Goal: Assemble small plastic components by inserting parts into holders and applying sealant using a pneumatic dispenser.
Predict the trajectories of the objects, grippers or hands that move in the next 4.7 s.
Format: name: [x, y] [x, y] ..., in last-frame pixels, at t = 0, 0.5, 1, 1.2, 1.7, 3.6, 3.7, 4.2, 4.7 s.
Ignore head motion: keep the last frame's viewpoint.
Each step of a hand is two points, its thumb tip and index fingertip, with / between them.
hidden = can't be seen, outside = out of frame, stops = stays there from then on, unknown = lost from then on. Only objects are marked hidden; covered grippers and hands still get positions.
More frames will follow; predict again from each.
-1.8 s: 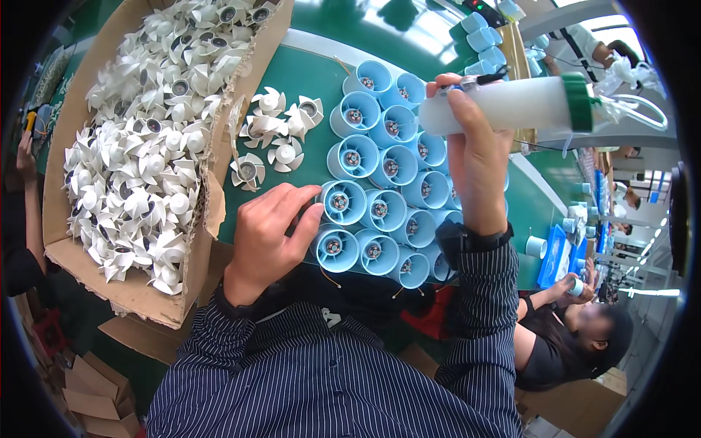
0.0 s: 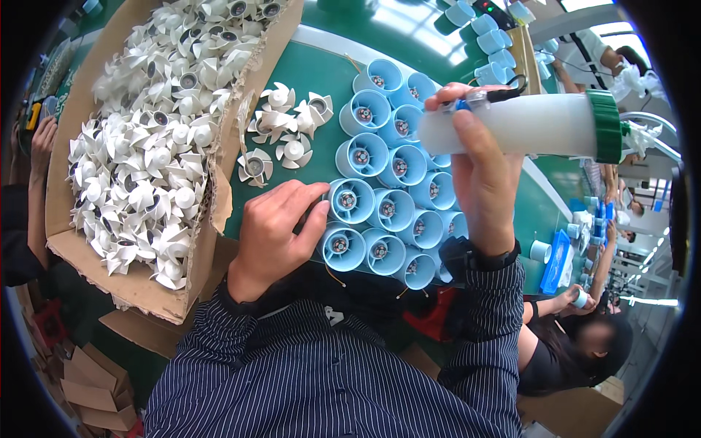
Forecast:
white sealant dispenser with green cap: [521, 125] [507, 104] [506, 104] [508, 105] [552, 103] [490, 69] [511, 70] [504, 66] [505, 67]
right hand: [459, 116]/[465, 93] [460, 97]/[463, 82] [455, 97]/[461, 84] [460, 97]/[465, 86] [495, 84]/[490, 57] [426, 67]/[435, 53] [448, 61]/[456, 50] [454, 57]/[468, 53] [455, 58]/[469, 53]

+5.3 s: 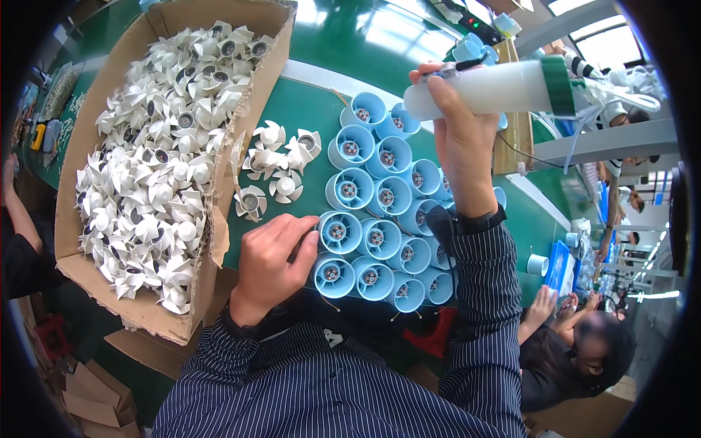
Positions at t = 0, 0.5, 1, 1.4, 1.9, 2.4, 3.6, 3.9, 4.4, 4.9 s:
white sealant dispenser with green cap: [490, 89] [458, 74] [456, 74] [509, 86] [579, 243] [597, 266] [613, 283] stops
left hand: [313, 234]/[314, 221] [314, 235]/[315, 224] [314, 235]/[314, 223] [311, 231]/[313, 221] [314, 289]/[323, 279] [148, 236]/[137, 183] [161, 193]/[167, 141] [155, 184]/[165, 141] [133, 132]/[141, 112] [239, 166]/[252, 162]
right hand: [431, 81]/[447, 72] [400, 75]/[417, 68] [399, 76]/[413, 68] [460, 75]/[471, 65] [566, 219]/[570, 202] [563, 265]/[565, 258] [354, 336]/[349, 327] [347, 335]/[343, 325] [341, 338]/[336, 326] [339, 339]/[335, 326]

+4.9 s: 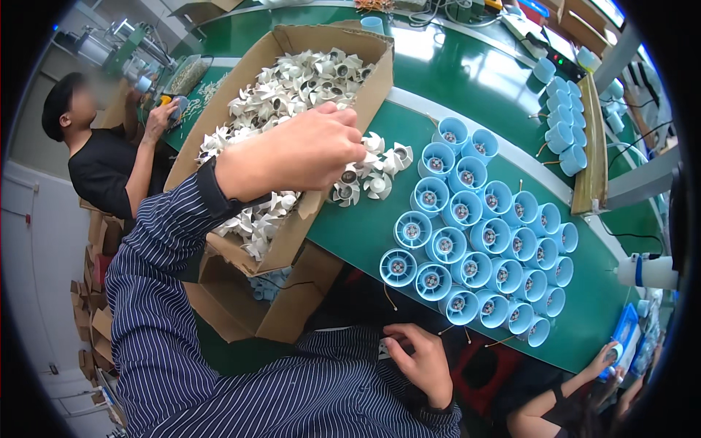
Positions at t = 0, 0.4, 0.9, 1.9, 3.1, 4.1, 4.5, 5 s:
bunch of white fan impellers: hidden hidden hidden [347, 79] [343, 81] [332, 56] [297, 53] [331, 256]
left hand: [342, 160]/[353, 158] [295, 110]/[302, 97] [349, 84]/[353, 53] [348, 86]/[351, 67] [338, 90]/[345, 74] [338, 62]/[337, 58] [294, 30]/[314, 37] [333, 212]/[371, 231]
right hand: [387, 342]/[389, 329] [388, 340]/[388, 328] [380, 339]/[380, 327] [375, 336]/[376, 323] [381, 328]/[383, 316] [377, 331]/[377, 319] [369, 338]/[370, 326] [392, 322]/[397, 313]

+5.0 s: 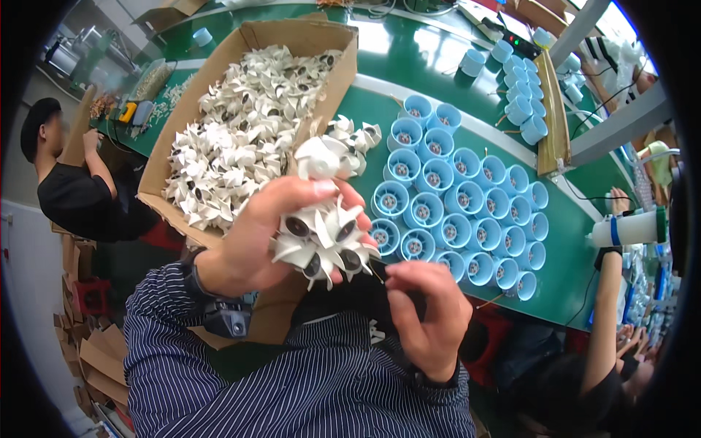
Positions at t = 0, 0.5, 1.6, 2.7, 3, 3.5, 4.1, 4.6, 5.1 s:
bunch of white fan impellers: [322, 224] [330, 294] [352, 318] [386, 345] [401, 351] [415, 344] [429, 341] [415, 343] [416, 346]
white plastic fan impeller: hidden [366, 319] [371, 296] [498, 319] [523, 292] stops
left hand: [322, 179]/[357, 198] [328, 259]/[358, 271] [372, 313]/[378, 312] [394, 336]/[413, 337] [410, 343]/[427, 347] [424, 338]/[442, 338] [435, 337]/[456, 325] [434, 322]/[453, 329] [441, 323]/[447, 340]
right hand: [388, 288]/[393, 276] [386, 312]/[384, 299] [382, 310]/[384, 294] [503, 327]/[499, 328] [533, 300]/[529, 304] [530, 291]/[531, 291] [503, 318]/[508, 309] [449, 344]/[451, 334] [459, 338]/[464, 333]

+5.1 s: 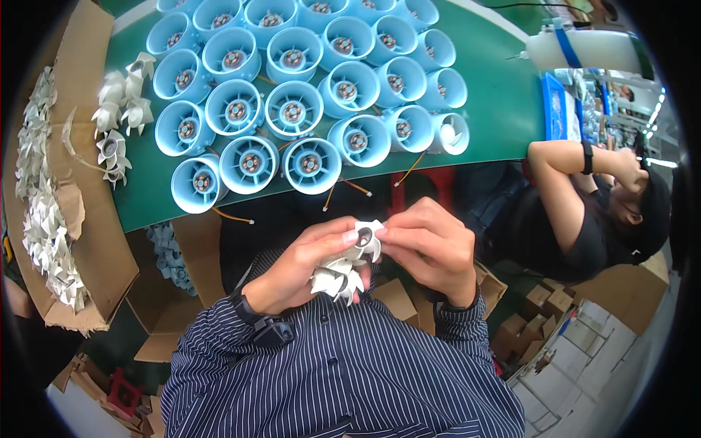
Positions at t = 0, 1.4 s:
white plastic fan impeller: [366, 239] [408, 129]
left hand: [352, 233]/[376, 242] [361, 267]/[379, 207]

